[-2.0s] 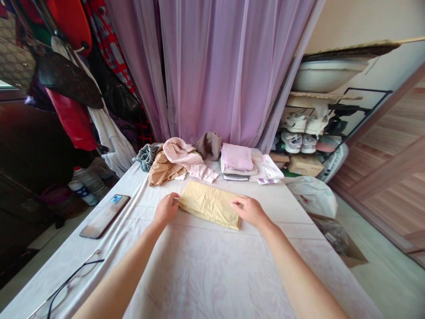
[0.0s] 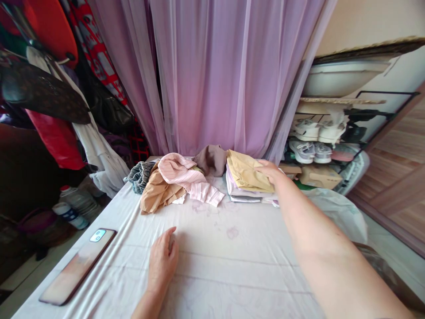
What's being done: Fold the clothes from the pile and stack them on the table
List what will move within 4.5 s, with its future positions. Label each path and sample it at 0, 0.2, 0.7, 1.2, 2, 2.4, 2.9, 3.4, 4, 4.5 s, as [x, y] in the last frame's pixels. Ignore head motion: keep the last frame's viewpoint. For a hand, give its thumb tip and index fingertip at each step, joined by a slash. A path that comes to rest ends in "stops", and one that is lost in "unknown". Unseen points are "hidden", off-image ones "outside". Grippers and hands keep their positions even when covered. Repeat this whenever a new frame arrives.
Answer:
smartphone: [80, 265] [80, 265] [80, 265] [80, 265] [80, 265] [79, 264] [83, 246] [124, 249] [119, 250] [96, 258]
left hand: [174, 240]/[176, 229] [175, 241]/[177, 230] [175, 241]/[179, 232] [176, 243]/[183, 234] [100, 245]/[96, 243] [105, 246]/[92, 248] [110, 231]/[99, 232] [116, 231]/[144, 222] [127, 224]/[141, 226] [128, 237]/[115, 239]
right hand: [250, 166]/[254, 162] [240, 162]/[245, 155] [227, 177]/[227, 172] [215, 208]/[211, 201] [226, 240]/[220, 239] stops

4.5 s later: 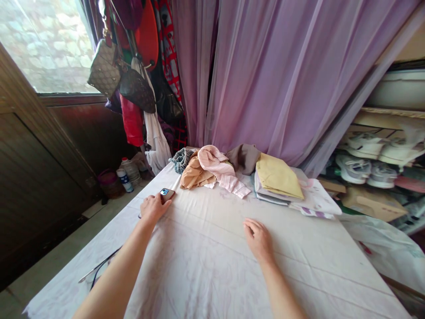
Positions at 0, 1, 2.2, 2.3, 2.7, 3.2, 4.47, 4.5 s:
pink striped pants: [220, 167] [220, 167] [220, 167] [220, 167] [220, 167] [219, 168] [235, 204] [235, 205]
left hand: [170, 200]/[161, 199] [144, 194]/[142, 196] [167, 182]/[163, 185] [170, 181]/[166, 181] unknown
right hand: [247, 225]/[241, 225] [247, 226]/[242, 225] [246, 227]/[241, 226] [246, 227]/[241, 226] [247, 226]/[241, 225] [246, 225]/[241, 225] [250, 233]/[244, 225] [251, 234]/[246, 226]

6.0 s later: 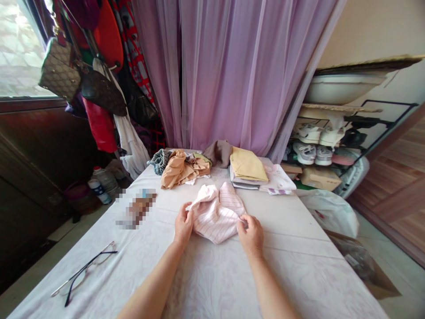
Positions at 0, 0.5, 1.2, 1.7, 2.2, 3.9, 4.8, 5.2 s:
pink striped pants: [216, 213] [216, 216] [217, 195] [215, 210] [218, 211] [219, 218] [213, 212] [211, 211]
left hand: [192, 209]/[192, 205] [200, 207]/[193, 193] [181, 182]/[182, 177] [176, 191]/[171, 183] [177, 195]/[177, 196] [176, 199]/[173, 200] [177, 187]/[174, 182] [174, 203]/[169, 201]
right hand: [242, 221]/[240, 219] [234, 233]/[231, 236] [261, 198]/[267, 193] [263, 218]/[259, 213] [260, 220]/[258, 219] [265, 207]/[268, 201] [289, 209]/[289, 209] [275, 227]/[279, 230]

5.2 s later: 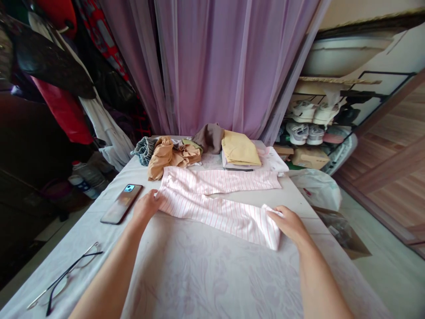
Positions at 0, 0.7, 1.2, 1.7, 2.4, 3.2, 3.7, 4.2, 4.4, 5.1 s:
left hand: [163, 196]/[158, 193] [149, 212]/[148, 199] [177, 201]/[179, 196] [177, 204]/[176, 194] [165, 180]/[166, 182] [174, 187]/[177, 181] [172, 197]/[175, 189] [172, 203]/[172, 193] [171, 204]/[172, 196] [166, 203]/[169, 203]
right hand: [267, 210]/[270, 213] [272, 220]/[273, 222] [281, 220]/[285, 228] [273, 184]/[279, 190] [275, 184]/[276, 181] [248, 194]/[245, 190] [213, 197]/[210, 193] [210, 217]/[205, 215] [212, 217]/[207, 215] [213, 221]/[208, 223]

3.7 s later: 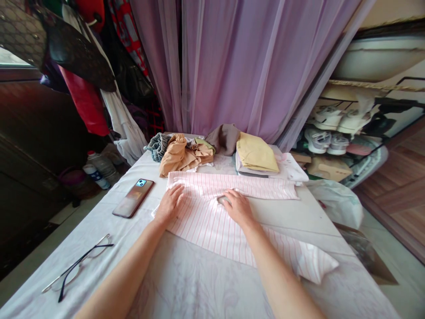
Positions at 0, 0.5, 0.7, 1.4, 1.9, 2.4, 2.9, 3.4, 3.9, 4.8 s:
left hand: [183, 195]/[185, 188] [183, 202]/[183, 192] [181, 203]/[182, 194] [176, 201]/[179, 202] stops
right hand: [225, 200]/[221, 195] [221, 221]/[215, 217] [223, 220]/[217, 218] [225, 225]/[219, 226] [239, 202]/[236, 195] [236, 201]/[230, 196] [257, 198]/[253, 194] [282, 190]/[288, 189] [293, 186]/[304, 182] [239, 182]/[237, 182]

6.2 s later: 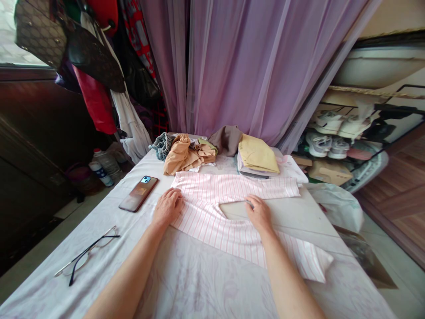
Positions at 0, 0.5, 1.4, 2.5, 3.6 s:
right hand: [247, 203]/[243, 199] [251, 203]/[247, 199] [269, 201]/[270, 197] [271, 202]/[273, 197] [273, 202]/[276, 199]

